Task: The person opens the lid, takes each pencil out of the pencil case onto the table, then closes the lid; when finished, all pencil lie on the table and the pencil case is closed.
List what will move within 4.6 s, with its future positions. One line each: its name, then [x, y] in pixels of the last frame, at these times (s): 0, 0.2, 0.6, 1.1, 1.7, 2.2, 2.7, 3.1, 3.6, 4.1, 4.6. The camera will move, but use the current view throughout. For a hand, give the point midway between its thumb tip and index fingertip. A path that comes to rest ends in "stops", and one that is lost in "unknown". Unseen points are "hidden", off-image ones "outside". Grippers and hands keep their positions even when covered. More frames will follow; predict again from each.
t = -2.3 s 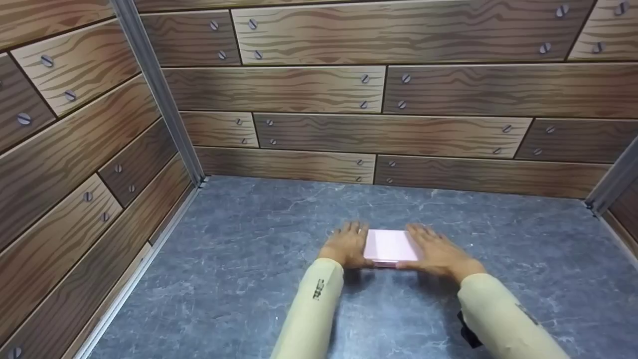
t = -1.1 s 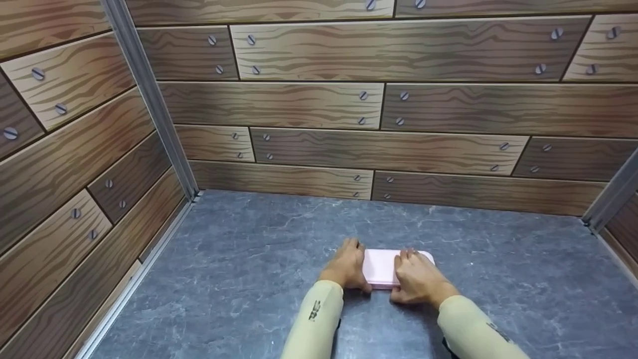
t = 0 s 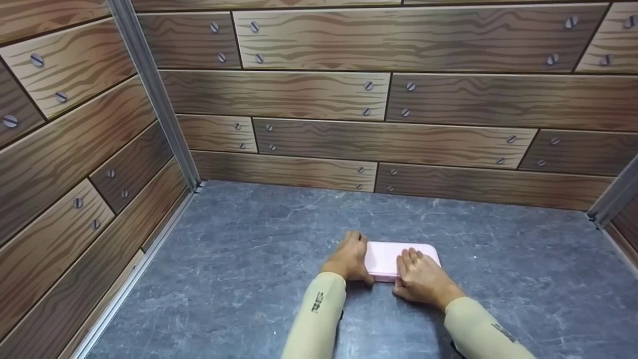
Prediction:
dark blue pencil: hidden hidden hidden [388, 264] [388, 264] [388, 264] [388, 264] [388, 264] [388, 264] [395, 268] [409, 251]
left hand: [377, 264] [376, 265] [367, 257] [369, 259] [373, 272] stops
right hand: [406, 269] [405, 271] [405, 266] [415, 226] [415, 239] [420, 248] [423, 270] [421, 269] [421, 270] [422, 271] [440, 265]

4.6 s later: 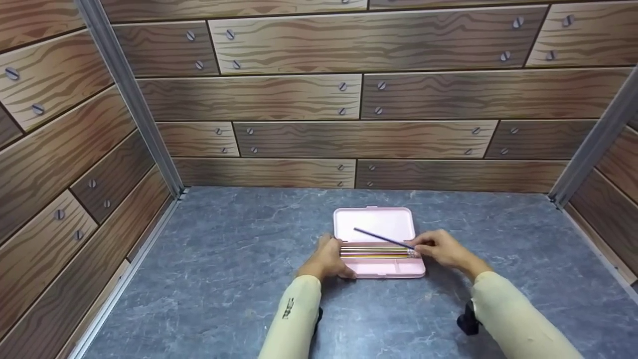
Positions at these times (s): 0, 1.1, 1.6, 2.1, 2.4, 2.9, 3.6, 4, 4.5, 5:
dark blue pencil: [389, 239] [444, 230] [449, 243] [451, 251] stops
right hand: [418, 251] [459, 250] [463, 263] [465, 268] [464, 268] [463, 267] [459, 253] [439, 246] [409, 246] [400, 253]

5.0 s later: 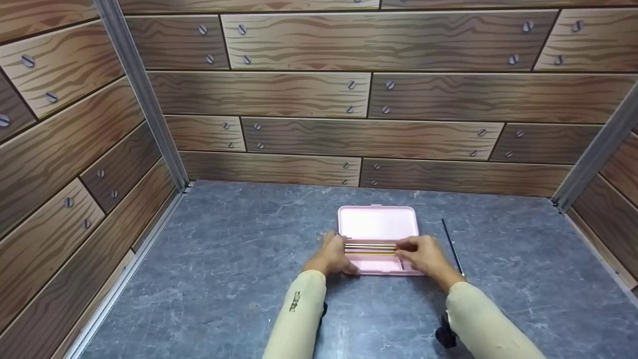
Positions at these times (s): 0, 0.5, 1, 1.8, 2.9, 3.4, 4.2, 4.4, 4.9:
yellow pencil: hidden hidden [378, 254] [388, 243] [460, 239] [469, 251] [462, 249] stops
right hand: [403, 251] [400, 256] [398, 260] [407, 251] [467, 248] [476, 259] [468, 258] stops

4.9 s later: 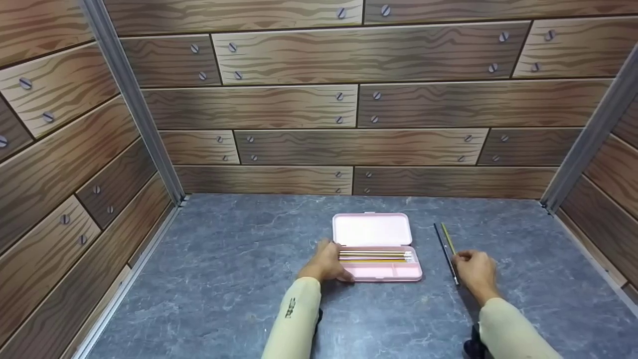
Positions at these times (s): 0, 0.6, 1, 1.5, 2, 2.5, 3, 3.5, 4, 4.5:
yellow pencil: [377, 261] [377, 261] [377, 261] [377, 261] [373, 260] [374, 261] [380, 247] [397, 239] [431, 237] [460, 240]
right hand: [461, 258] [413, 244] [396, 253] [387, 260] [388, 262] [389, 262] [396, 252] [410, 245] [444, 244] [472, 247]

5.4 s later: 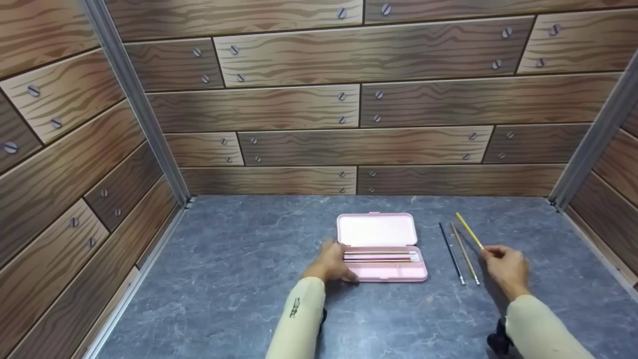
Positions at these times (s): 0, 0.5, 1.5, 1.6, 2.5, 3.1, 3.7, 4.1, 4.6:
right hand: [488, 253] [484, 257] [486, 255] [486, 252] [409, 245] [397, 257] stops

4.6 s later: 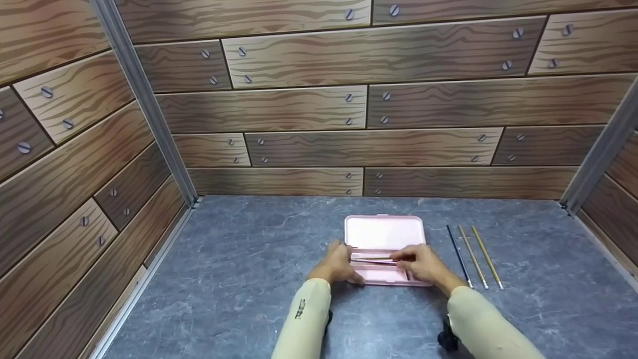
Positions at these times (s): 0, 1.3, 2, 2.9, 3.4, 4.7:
red pencil: [385, 263] [430, 240] [490, 242] [498, 256] stops
right hand: [400, 263] [441, 246] [497, 251] [503, 260] [502, 261] [410, 264]

